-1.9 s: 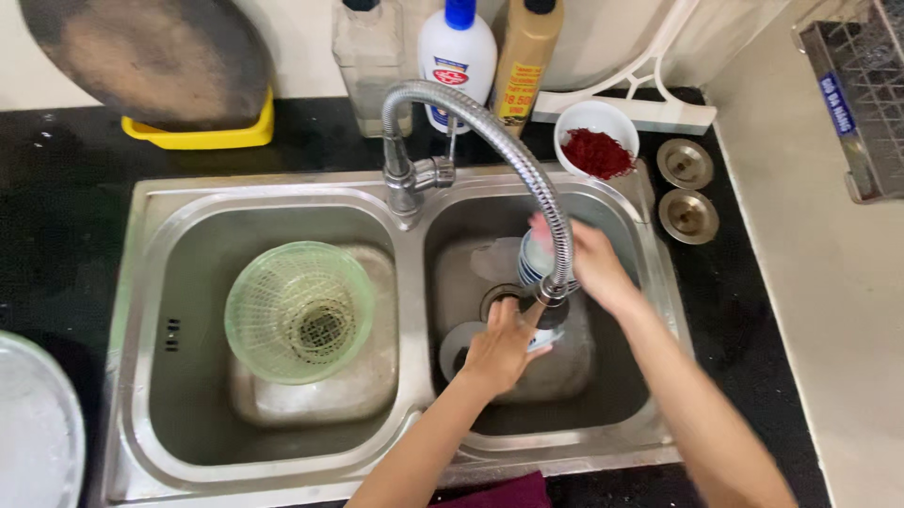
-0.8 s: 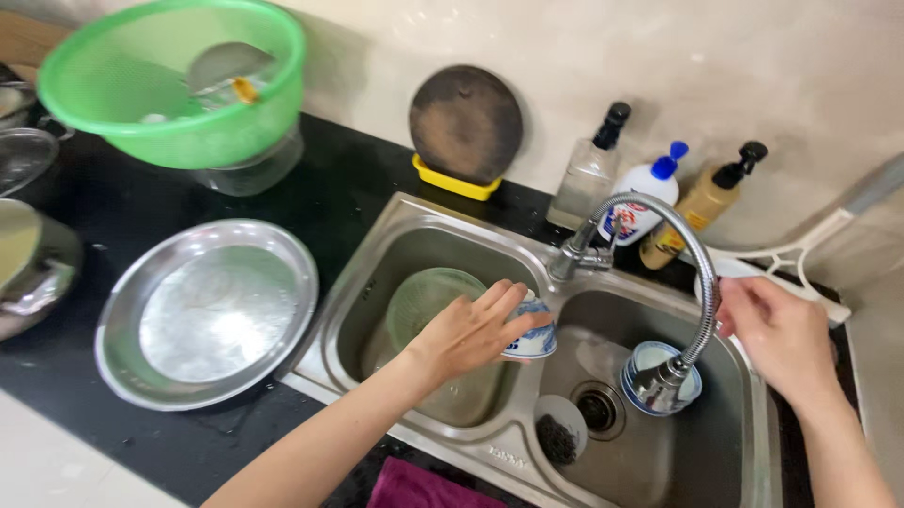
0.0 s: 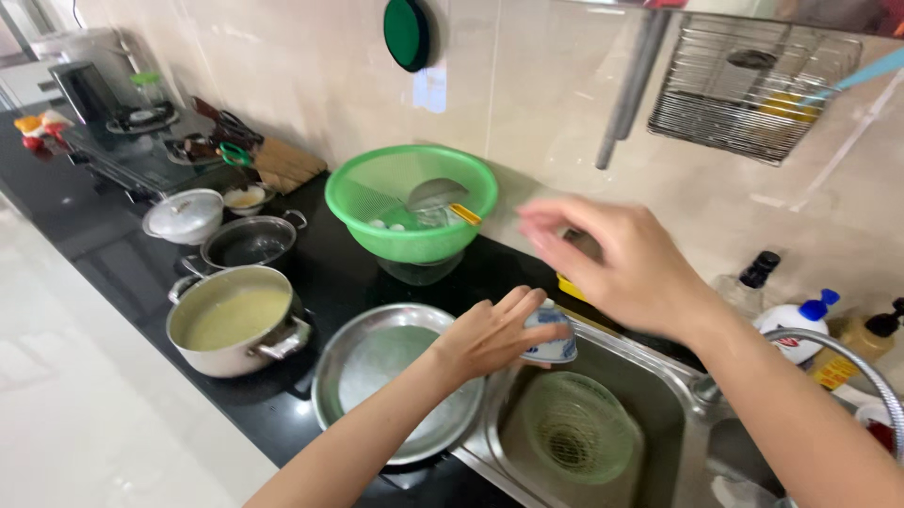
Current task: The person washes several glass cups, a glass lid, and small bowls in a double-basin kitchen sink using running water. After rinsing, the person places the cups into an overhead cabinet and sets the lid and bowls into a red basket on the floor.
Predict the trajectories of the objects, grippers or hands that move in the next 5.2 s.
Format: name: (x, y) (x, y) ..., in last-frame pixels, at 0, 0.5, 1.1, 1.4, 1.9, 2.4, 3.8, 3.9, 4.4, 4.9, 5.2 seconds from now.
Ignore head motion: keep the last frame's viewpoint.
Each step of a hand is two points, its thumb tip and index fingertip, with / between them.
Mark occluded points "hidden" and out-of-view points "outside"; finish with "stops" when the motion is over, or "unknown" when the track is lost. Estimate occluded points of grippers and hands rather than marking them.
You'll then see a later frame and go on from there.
blue-and-white small bowl: (548, 336) (453, 286) (408, 277) (404, 266) (435, 231) (385, 204) (362, 203) (355, 193) (338, 170) hidden hidden
left hand: (546, 362)/(567, 329) (463, 315)/(486, 283) (434, 305)/(451, 275) (432, 296)/(446, 265) (448, 258)/(453, 218) (392, 212)/(412, 184) (347, 211)/(352, 184) (349, 206)/(355, 186) (420, 242)/(426, 243) (593, 411)/(593, 413) (695, 457)/(690, 459)
right hand: (543, 241)/(531, 216) outside outside (528, 129)/(476, 155) (474, 239)/(468, 210) (435, 233)/(429, 201) (384, 225)/(395, 221) (380, 207)/(390, 207) (484, 193)/(500, 202) (737, 409)/(756, 416) (869, 452)/outside

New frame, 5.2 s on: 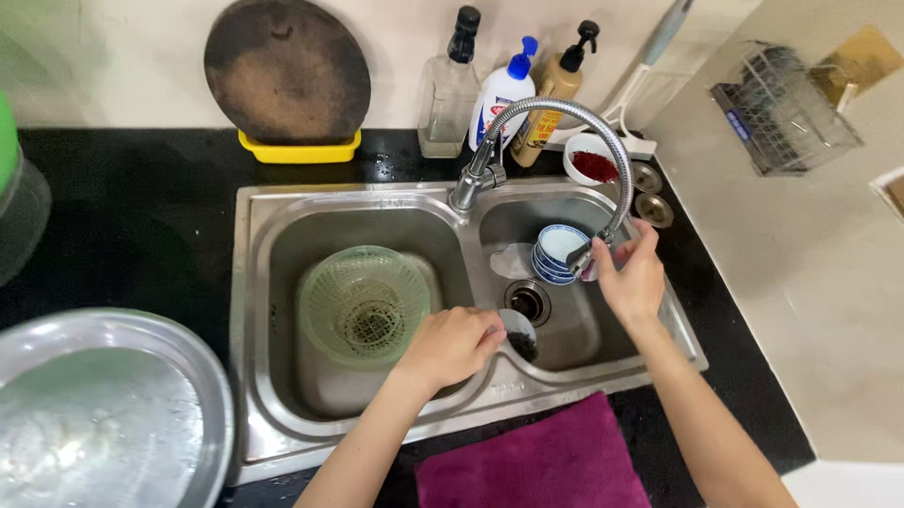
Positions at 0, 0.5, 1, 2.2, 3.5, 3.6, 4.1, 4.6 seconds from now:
left hand: (501, 338)/(495, 338) (500, 295)/(493, 296) (463, 263)/(456, 265) (489, 278)/(484, 280) (528, 279)/(522, 283) (529, 284)/(522, 288) (539, 305)/(533, 309) (566, 294)/(560, 299)
right hand: (596, 242)/(636, 224) (497, 156)/(499, 148) (496, 146)/(498, 159) (500, 135)/(497, 157) (525, 258)/(512, 264) (540, 262)/(526, 267) (561, 250)/(556, 246) (547, 274)/(546, 261)

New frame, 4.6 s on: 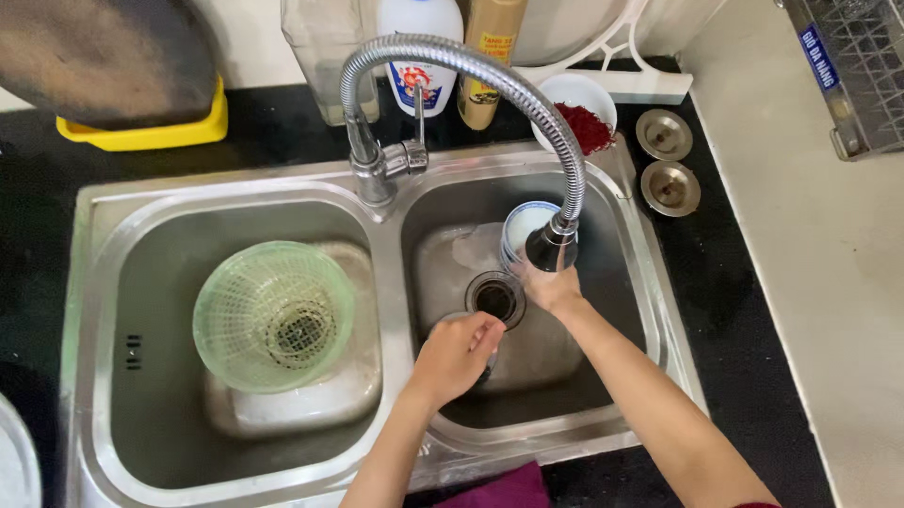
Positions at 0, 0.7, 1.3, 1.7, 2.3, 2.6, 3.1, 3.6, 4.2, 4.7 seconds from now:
blue-and-white small bowl: (534, 231) (542, 250) (547, 283) (513, 280) (512, 304) (509, 285) (532, 275) (551, 293) (548, 287) (508, 326)
left hand: (499, 330)/(497, 333) (510, 284)/(501, 283) (514, 278)/(509, 286) (493, 292)/(481, 282) (506, 296)/(501, 305) (492, 287)/(486, 288) (529, 297)/(496, 259) (526, 268)/(515, 257) (517, 306)/(521, 293) (480, 320)/(501, 296)
right hand: (520, 272)/(521, 255) (567, 299)/(552, 287) (561, 325)/(530, 288) (546, 316)/(544, 298) (555, 262)/(531, 271) (548, 260)/(528, 265) (569, 253)/(549, 272) (565, 296)/(564, 310) (460, 229)/(457, 236) (403, 104)/(412, 125)

